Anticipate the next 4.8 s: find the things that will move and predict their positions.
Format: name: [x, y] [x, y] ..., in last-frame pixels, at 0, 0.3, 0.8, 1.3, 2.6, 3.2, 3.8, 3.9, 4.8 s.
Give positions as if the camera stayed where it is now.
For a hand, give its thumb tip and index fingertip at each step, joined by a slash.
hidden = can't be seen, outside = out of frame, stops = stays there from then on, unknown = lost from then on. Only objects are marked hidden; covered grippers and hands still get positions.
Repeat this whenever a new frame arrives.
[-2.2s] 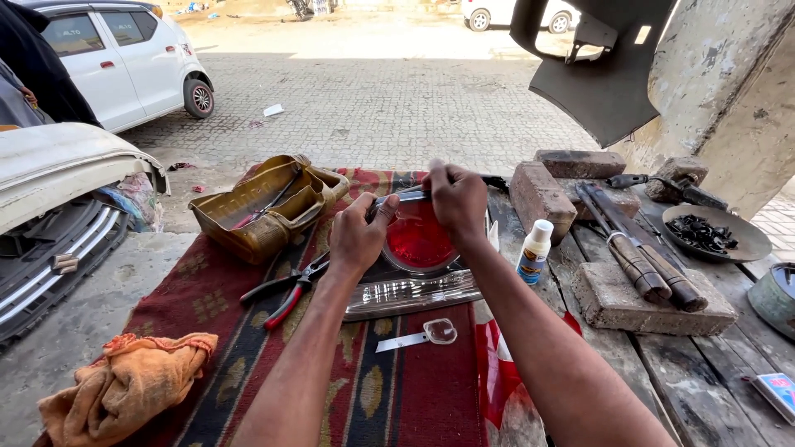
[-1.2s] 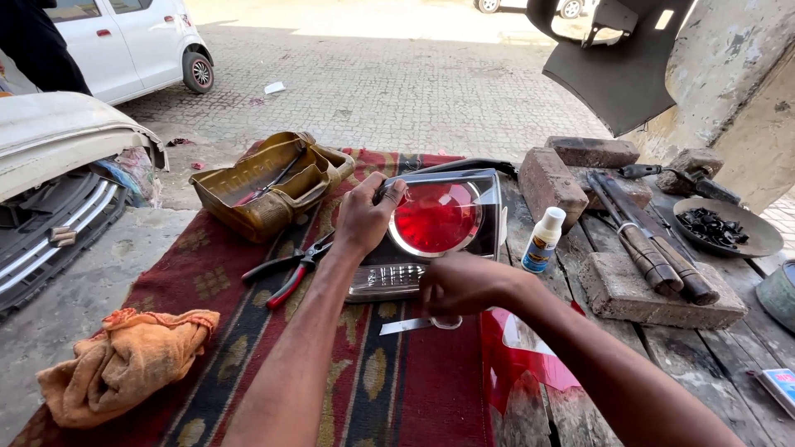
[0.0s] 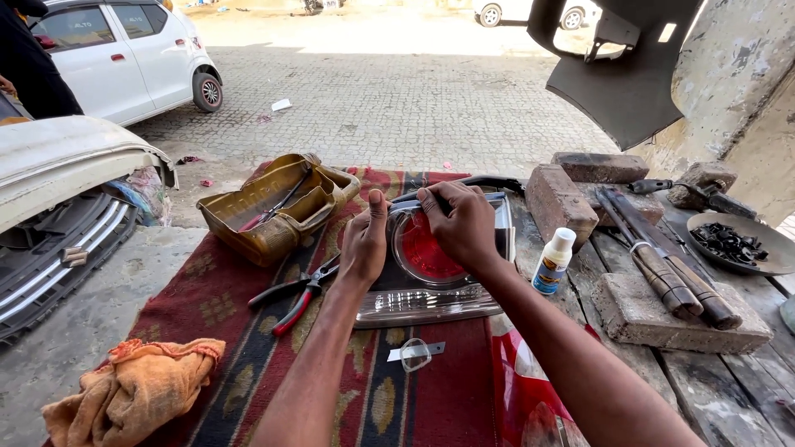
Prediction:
red and clear broken tail light lens: [524, 372] [524, 372] [524, 372] [524, 372] [497, 187] [510, 197] [459, 202] [442, 200] [472, 198]
left hand: [375, 200]/[399, 215] [376, 201]/[400, 222] [387, 199]/[395, 225] [418, 212]/[404, 218] [456, 185]/[456, 174] [470, 194]/[477, 175] [444, 195]/[446, 175] [428, 181]/[432, 167] [431, 182]/[437, 173]
right hand: [422, 192]/[420, 197] [424, 193]/[421, 200] [424, 194]/[421, 201] [497, 350]/[497, 328] [611, 165]/[607, 169] [656, 235]/[664, 242] [481, 180]/[476, 152] [480, 176]/[473, 162] [629, 183]/[625, 180]

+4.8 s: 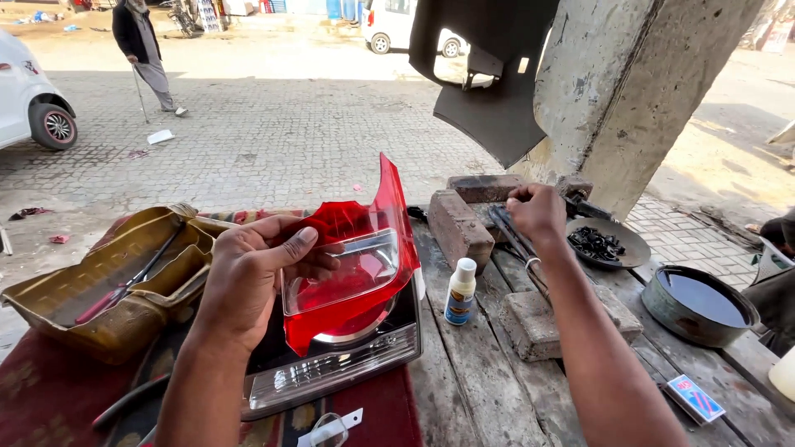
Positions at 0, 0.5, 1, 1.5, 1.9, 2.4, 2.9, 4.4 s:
red and clear broken tail light lens: [354, 263] [348, 264] [291, 246] [229, 247] [229, 246] [231, 244] [232, 240] [238, 350]
black hacksaw blade: hidden hidden [448, 152] [344, 251] [340, 258] [332, 261] [328, 260] [324, 290]
left hand: [317, 234]/[324, 221] [321, 233]/[330, 222] [270, 208]/[288, 203] [241, 201]/[258, 193] [237, 200]/[252, 191] [236, 199]/[254, 191] [235, 199]/[252, 191] [225, 241]/[236, 230]
right hand: [513, 201]/[510, 199] [538, 236]/[545, 243] [447, 204]/[435, 184] [374, 308]/[368, 269] [373, 314]/[368, 273] [367, 318]/[361, 278] [363, 319]/[358, 279] [366, 356]/[360, 310]

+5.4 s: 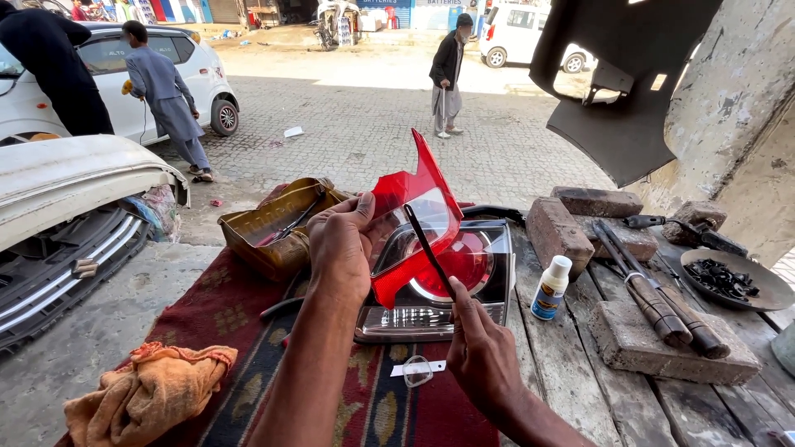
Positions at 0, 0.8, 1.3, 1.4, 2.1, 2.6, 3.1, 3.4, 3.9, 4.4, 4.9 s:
red and clear broken tail light lens: [416, 223] [418, 220] [418, 222] [418, 222] [415, 219] [419, 220] [416, 218] [413, 215] [422, 224] [457, 233] [480, 235]
black hacksaw blade: [429, 252] [434, 253] [437, 254] [436, 253] [436, 251] [441, 256] [441, 258] [444, 262] [573, 199] [626, 241] hidden
left hand: [374, 197]/[380, 194] [377, 195]/[381, 193] [380, 198]/[383, 196] [379, 198]/[384, 196] [375, 195]/[377, 192] [378, 195]/[378, 192] [374, 192]/[375, 191] [373, 189]/[374, 188] [380, 188]/[384, 187] [409, 195]/[414, 197] [439, 198]/[444, 198]
right hand: [458, 316]/[456, 277] [462, 316]/[459, 277] [465, 314]/[463, 276] [463, 313]/[462, 275] [467, 312]/[463, 273] [471, 319]/[466, 280] [472, 321]/[468, 283] [476, 324]/[471, 286] [583, 255]/[581, 232] [630, 250]/[638, 261] [621, 225]/[626, 237]

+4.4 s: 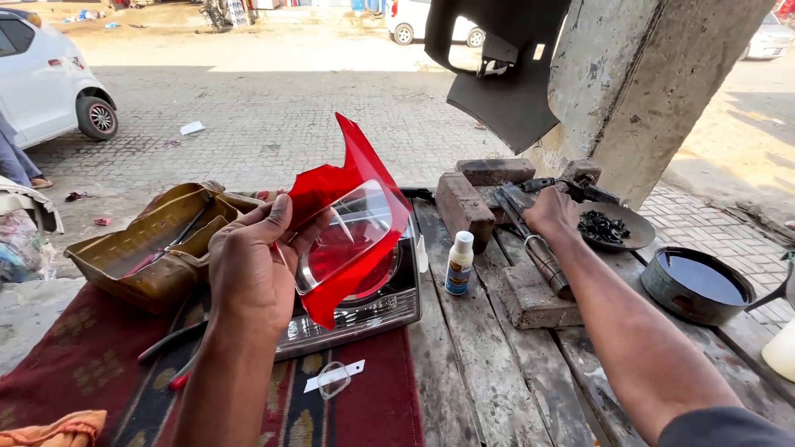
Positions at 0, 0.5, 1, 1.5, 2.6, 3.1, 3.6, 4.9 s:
red and clear broken tail light lens: [348, 227] [372, 227] [396, 226] [364, 220] [381, 245] stops
left hand: [285, 194]/[294, 195] [319, 193]/[328, 191] [355, 185]/[364, 180] [273, 85]/[298, 107] [369, 193]/[371, 196] [375, 189]/[378, 193] [374, 186]/[377, 189] [365, 192]/[369, 195]
right hand: [531, 212]/[538, 221] [519, 190]/[524, 202] [417, 126]/[405, 137] [403, 124]/[387, 141] [400, 150]/[392, 164] [406, 147]/[396, 156] [405, 148]/[396, 153] [539, 227]/[548, 236]

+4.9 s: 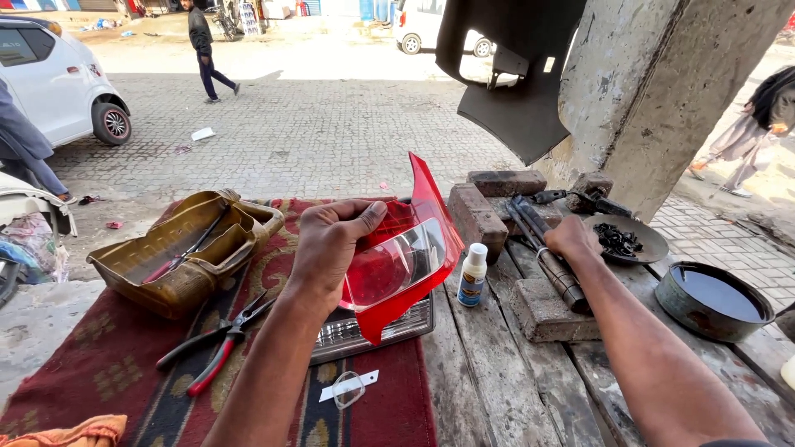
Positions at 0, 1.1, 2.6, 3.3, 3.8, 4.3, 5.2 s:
red and clear broken tail light lens: [400, 255] [398, 260] [400, 263] [397, 267] [390, 261] [360, 249] [351, 247]
black hacksaw blade: [537, 221] [542, 222] [543, 222] [543, 226] [536, 172] [396, 240] [378, 258]
left hand: [385, 204]/[387, 206] [381, 206]/[383, 207] [385, 211]/[388, 215] [388, 214]/[389, 218] [377, 213]/[384, 214] [337, 202]/[343, 204] [318, 205]/[325, 204]
right hand: [549, 237]/[558, 247] [556, 236]/[564, 248] [551, 237]/[558, 234] [549, 238]/[558, 236] [546, 203]/[551, 208] [452, 307]/[433, 260] [446, 336]/[417, 288]

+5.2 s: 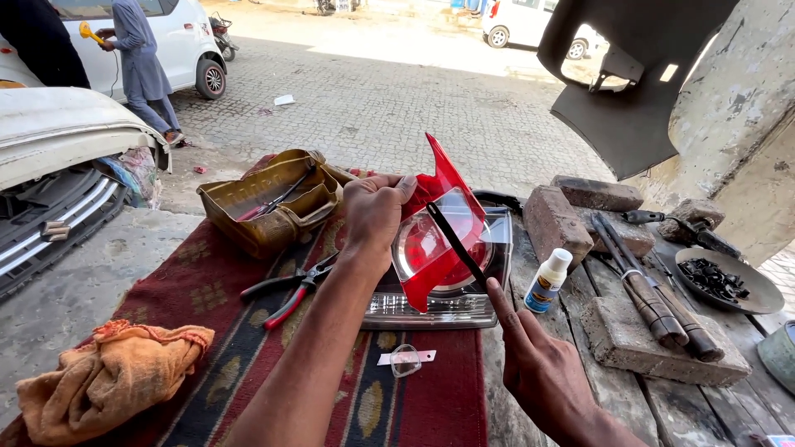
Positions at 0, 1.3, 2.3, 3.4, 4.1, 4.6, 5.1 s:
left hand: [414, 183]/[421, 183] [418, 171]/[422, 168] [408, 163]/[416, 163] stops
right hand: [513, 339]/[495, 284] [523, 351]/[495, 289] [521, 351]/[494, 292] [525, 357]/[495, 300] stops

